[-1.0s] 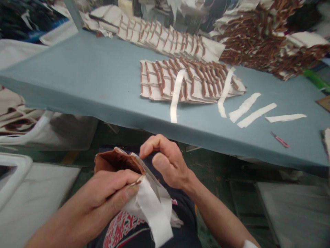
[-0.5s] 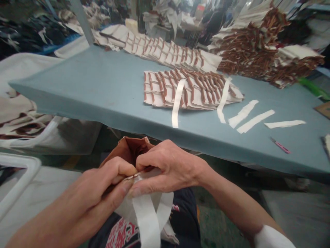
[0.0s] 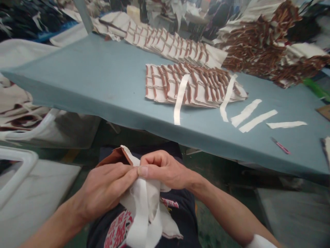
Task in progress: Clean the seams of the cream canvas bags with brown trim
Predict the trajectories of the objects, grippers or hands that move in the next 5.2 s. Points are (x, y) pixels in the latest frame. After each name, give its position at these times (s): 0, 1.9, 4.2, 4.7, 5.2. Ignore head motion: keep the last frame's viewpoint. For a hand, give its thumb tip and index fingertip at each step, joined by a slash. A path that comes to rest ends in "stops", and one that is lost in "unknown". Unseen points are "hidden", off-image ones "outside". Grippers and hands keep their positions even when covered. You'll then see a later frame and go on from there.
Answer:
cream canvas bag with brown trim: (144, 195) (142, 186) (135, 191) (137, 178) (143, 179)
right hand: (130, 179)/(149, 179) (152, 177)/(158, 175) (149, 171)/(149, 170) (146, 176)/(153, 159) (142, 172)/(150, 170)

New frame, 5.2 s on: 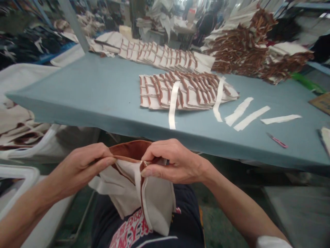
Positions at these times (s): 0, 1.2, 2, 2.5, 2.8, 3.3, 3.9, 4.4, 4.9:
cream canvas bag with brown trim: (139, 185) (143, 184) (142, 185) (141, 183) (141, 185) (143, 188) (131, 189) (140, 183) (151, 186)
left hand: (108, 155)/(108, 166) (128, 165)/(128, 175) (124, 176)/(128, 184) (121, 176)/(138, 170) (124, 179)/(137, 174) (139, 179)/(133, 184) (111, 186)/(100, 211) unknown
right hand: (135, 177)/(145, 175) (129, 178)/(142, 169) (125, 189)/(140, 177) (132, 178)/(143, 177) (138, 184)/(144, 186) (147, 173)/(145, 180) (145, 189)/(152, 175) (147, 170)/(144, 172) (142, 165)/(141, 153)

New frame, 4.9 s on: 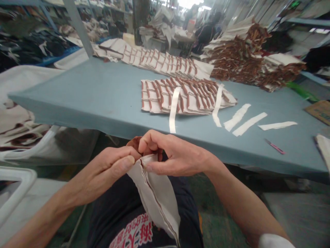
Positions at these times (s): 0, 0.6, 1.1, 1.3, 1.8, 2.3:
cream canvas bag with brown trim: (154, 189) (151, 191) (149, 190) (147, 192) (151, 195) (139, 191)
left hand: (136, 155)/(131, 174) (138, 167)/(139, 177) (135, 165)/(125, 187) (133, 172)/(126, 193) (136, 177)/(127, 196) (136, 167)/(138, 183)
right hand: (145, 169)/(145, 157) (142, 175)/(144, 159) (127, 185)/(135, 163) (134, 188)/(138, 168) (131, 184)/(134, 171) (137, 180)/(138, 177)

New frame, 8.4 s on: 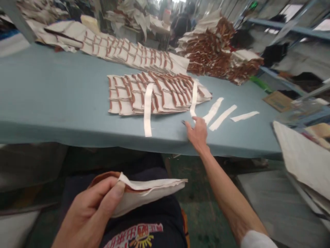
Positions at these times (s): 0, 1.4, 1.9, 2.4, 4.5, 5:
cream canvas bag with brown trim: hidden hidden hidden (140, 156) (140, 156) (127, 158)
white fabric strip: (148, 110) (148, 110) (148, 110) (148, 106) hidden (109, 104)
right hand: (184, 123)/(185, 121) (139, 164)/(136, 163) (147, 139)/(148, 134) (151, 128)/(149, 134) unknown

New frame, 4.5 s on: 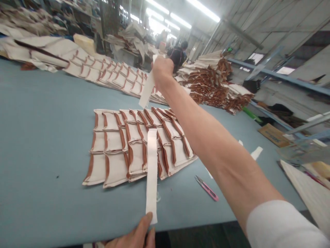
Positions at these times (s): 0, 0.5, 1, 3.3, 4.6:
cream canvas bag with brown trim: (98, 245) outside outside hidden outside
white fabric strip: hidden (92, 225) hidden (28, 203) (28, 203)
white fabric strip: (215, 159) (215, 159) (215, 159) (171, 132) outside

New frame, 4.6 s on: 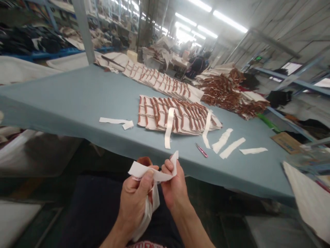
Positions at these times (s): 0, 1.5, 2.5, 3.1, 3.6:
cream canvas bag with brown trim: (147, 207) (104, 225) (137, 210) (135, 208) (130, 209)
white fabric strip: (155, 173) (118, 216) (147, 200) stops
left hand: (153, 171)/(157, 173) (99, 209)/(93, 224) (142, 194)/(131, 218) (138, 191)/(127, 215) (135, 193)/(128, 209)
right hand: (172, 152)/(172, 167) (123, 202)/(124, 212) (140, 195)/(147, 201) (140, 189)/(146, 198) (137, 191)/(140, 200)

